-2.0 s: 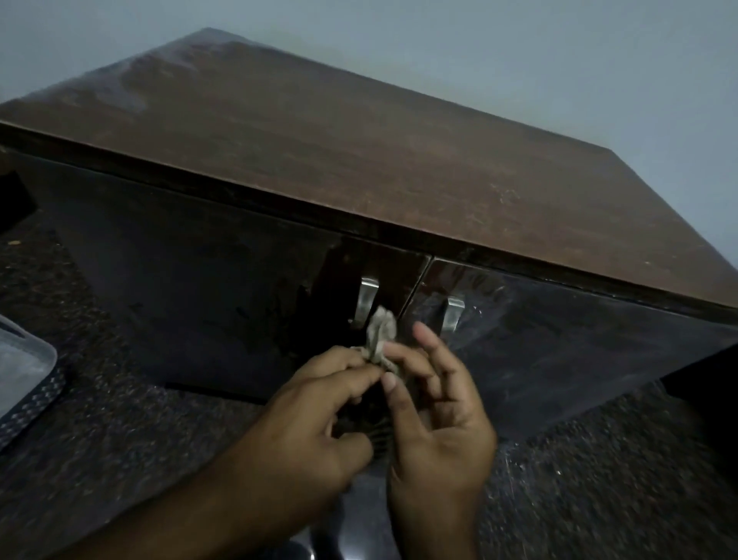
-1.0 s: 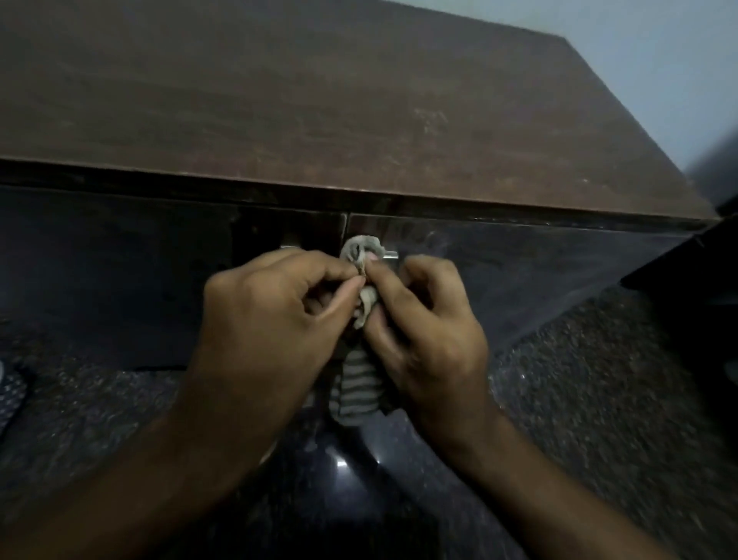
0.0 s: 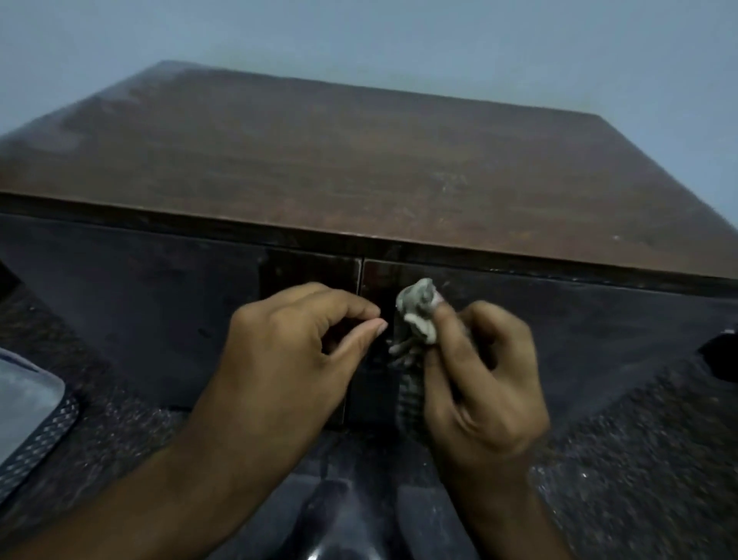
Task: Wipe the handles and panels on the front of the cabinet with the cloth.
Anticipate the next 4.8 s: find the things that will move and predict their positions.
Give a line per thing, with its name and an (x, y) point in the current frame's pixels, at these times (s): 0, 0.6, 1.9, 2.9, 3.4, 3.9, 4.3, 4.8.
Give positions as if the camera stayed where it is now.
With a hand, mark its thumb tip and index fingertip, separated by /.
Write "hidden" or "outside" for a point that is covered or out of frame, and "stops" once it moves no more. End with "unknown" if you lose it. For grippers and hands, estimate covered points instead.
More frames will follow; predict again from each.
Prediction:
striped cleaning cloth: (413, 335) (437, 343) (389, 304) (398, 398) (406, 381) (396, 410) (357, 401) (344, 395)
left hand: (383, 325)/(378, 314) (411, 344)/(407, 335) (373, 316)/(378, 311) (375, 341)/(374, 324) (387, 345)/(391, 329) (373, 343)/(372, 326) (366, 343)/(365, 327) (338, 329)/(340, 318)
right hand: (456, 332)/(454, 299) (472, 330)/(480, 295) (395, 316)/(386, 277) (421, 375)/(423, 341) (435, 346)/(429, 311) (415, 388)/(423, 381) (374, 376)/(381, 378) (359, 360)/(366, 357)

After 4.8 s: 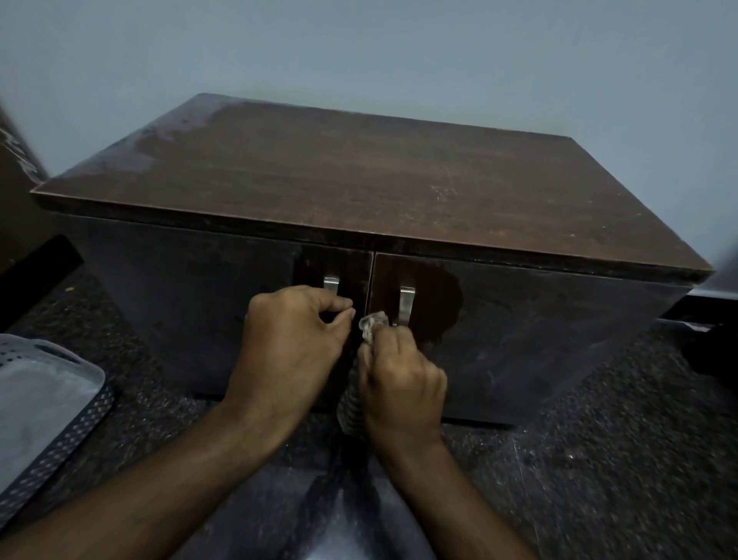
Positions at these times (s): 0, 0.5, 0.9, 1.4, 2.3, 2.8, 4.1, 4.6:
striped cleaning cloth: (357, 367) (350, 358) (366, 378) (397, 366) (389, 343) (389, 376) (347, 312) (361, 344)
left hand: (354, 310)/(355, 301) (354, 313)/(355, 301) (368, 329)/(368, 318) (372, 331)/(373, 320) (378, 332)/(379, 321) (376, 342)/(377, 336) (344, 308)/(342, 306) (365, 325)/(366, 314)
right hand: (370, 339)/(376, 336) (357, 334)/(362, 318) (381, 350)/(385, 342) (431, 344)/(434, 326) (418, 325)/(416, 297) (405, 365)/(409, 342) (355, 313)/(364, 282) (374, 337)/(379, 309)

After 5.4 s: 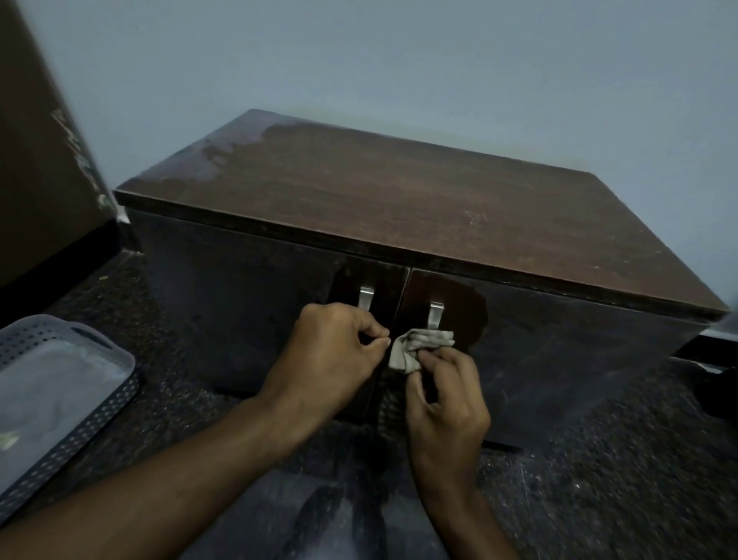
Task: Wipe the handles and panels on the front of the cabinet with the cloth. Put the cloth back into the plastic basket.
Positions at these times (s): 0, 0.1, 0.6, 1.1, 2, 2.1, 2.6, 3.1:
striped cleaning cloth: (402, 367) (399, 376) (380, 367) (211, 357) outside outside (27, 394) (10, 402)
left hand: (392, 336)/(393, 332) (393, 335)/(394, 331) (373, 331)/(387, 318) (177, 362)/(181, 363) outside outside outside outside
right hand: (420, 372)/(420, 354) (426, 367)/(428, 348) (402, 351)/(402, 329) (225, 330)/(197, 303) outside outside (15, 373)/(11, 354) (14, 380)/(18, 374)

